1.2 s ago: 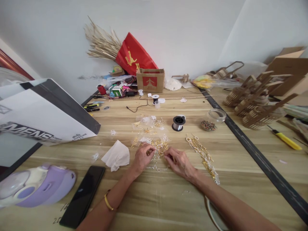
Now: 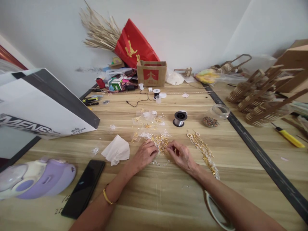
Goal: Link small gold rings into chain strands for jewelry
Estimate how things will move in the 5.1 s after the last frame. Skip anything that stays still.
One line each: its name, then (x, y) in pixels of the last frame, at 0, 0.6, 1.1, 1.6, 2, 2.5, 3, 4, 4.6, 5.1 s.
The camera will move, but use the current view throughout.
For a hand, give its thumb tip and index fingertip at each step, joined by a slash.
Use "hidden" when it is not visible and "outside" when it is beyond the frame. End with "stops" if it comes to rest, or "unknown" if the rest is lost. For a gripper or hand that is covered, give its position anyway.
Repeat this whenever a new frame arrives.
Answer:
left hand: (158, 151)/(158, 155) (155, 148)/(156, 150) (149, 149)/(150, 152) (149, 149)/(150, 153) (147, 143)/(148, 144) (142, 145)/(144, 147) (143, 145)/(144, 147) (148, 145)/(149, 146) (150, 146)/(152, 146) (151, 147)/(153, 148)
right hand: (168, 149)/(168, 151) (168, 148)/(169, 150) (168, 148)/(168, 151) (168, 149)/(168, 151) (168, 149)/(168, 151) (168, 149)/(168, 151) (171, 142)/(172, 145) stops

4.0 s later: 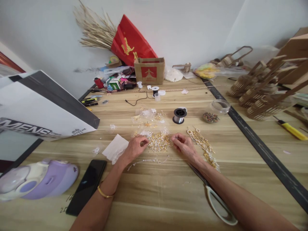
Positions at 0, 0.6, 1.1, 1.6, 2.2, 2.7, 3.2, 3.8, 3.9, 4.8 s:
thin beaded chain strand: (150, 161) (150, 161) (150, 161) (150, 161) (164, 158) (163, 156) stops
left hand: (148, 144)/(149, 144) (150, 144)/(152, 144) (151, 145)/(153, 146) (152, 145)/(154, 144) (165, 159)/(164, 162) (164, 156)/(163, 158) (163, 158)/(163, 157) (161, 155)/(162, 159) (161, 155)/(163, 157) (165, 151)/(164, 156)
right hand: (171, 139)/(173, 142) (171, 139)/(172, 143) (171, 139)/(172, 143) (171, 139)/(172, 143) (172, 139)/(173, 142) (172, 138)/(173, 142) (174, 136)/(175, 140) (175, 137)/(175, 140) (175, 136)/(176, 140) (177, 134)/(177, 138)

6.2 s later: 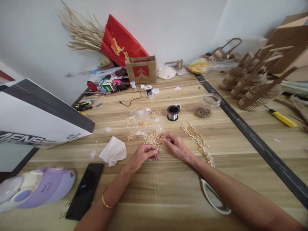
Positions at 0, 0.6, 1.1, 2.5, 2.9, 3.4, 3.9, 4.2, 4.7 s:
left hand: (159, 151)/(160, 154) (160, 152)/(161, 155) (161, 156)/(161, 158) (160, 156)/(158, 156) (160, 157)/(158, 157) stops

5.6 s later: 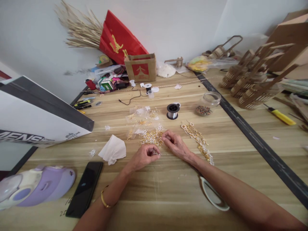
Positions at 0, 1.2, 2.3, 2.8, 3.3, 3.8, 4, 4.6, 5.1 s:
thin beaded chain strand: (157, 155) (154, 157) (144, 161) (139, 161) (140, 165) (143, 164) (143, 164) (151, 160) (149, 160)
left hand: (160, 157)/(159, 156) (157, 159)/(158, 154) (143, 166)/(146, 163) (137, 162)/(137, 164) (133, 165)/(135, 167) (137, 159)/(138, 162) (145, 158)/(146, 161) (152, 159)/(154, 161) (151, 159)/(152, 162)
right hand: (163, 139)/(163, 141) (164, 138)/(164, 140) (163, 143)/(162, 144) (163, 143)/(163, 144) (161, 148)/(162, 149) stops

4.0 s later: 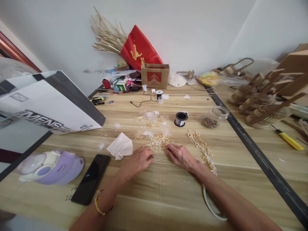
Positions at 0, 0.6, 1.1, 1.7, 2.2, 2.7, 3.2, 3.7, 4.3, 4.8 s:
left hand: (151, 158)/(152, 162) (157, 161)/(159, 163) (156, 161)/(157, 163) (154, 161)/(156, 163) (156, 161)/(159, 162) (159, 163)/(161, 165) (156, 160)/(159, 162) (157, 161)/(160, 163) stops

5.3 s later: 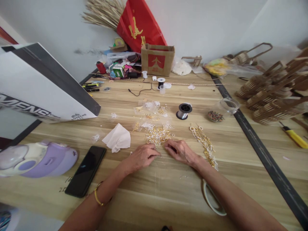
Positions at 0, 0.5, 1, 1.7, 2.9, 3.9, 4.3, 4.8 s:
left hand: (157, 156)/(161, 158) (158, 157)/(160, 158) (157, 159)/(161, 162) (157, 159)/(159, 162) (153, 149)/(155, 151) (163, 145)/(164, 145) (162, 144)/(164, 146) (162, 153)/(163, 155)
right hand: (167, 148)/(165, 150) (167, 148)/(165, 150) (167, 148)/(165, 150) (167, 148)/(166, 149) (167, 147)/(166, 149) (168, 144)/(167, 145) (168, 145)/(166, 146) (170, 140)/(169, 142)

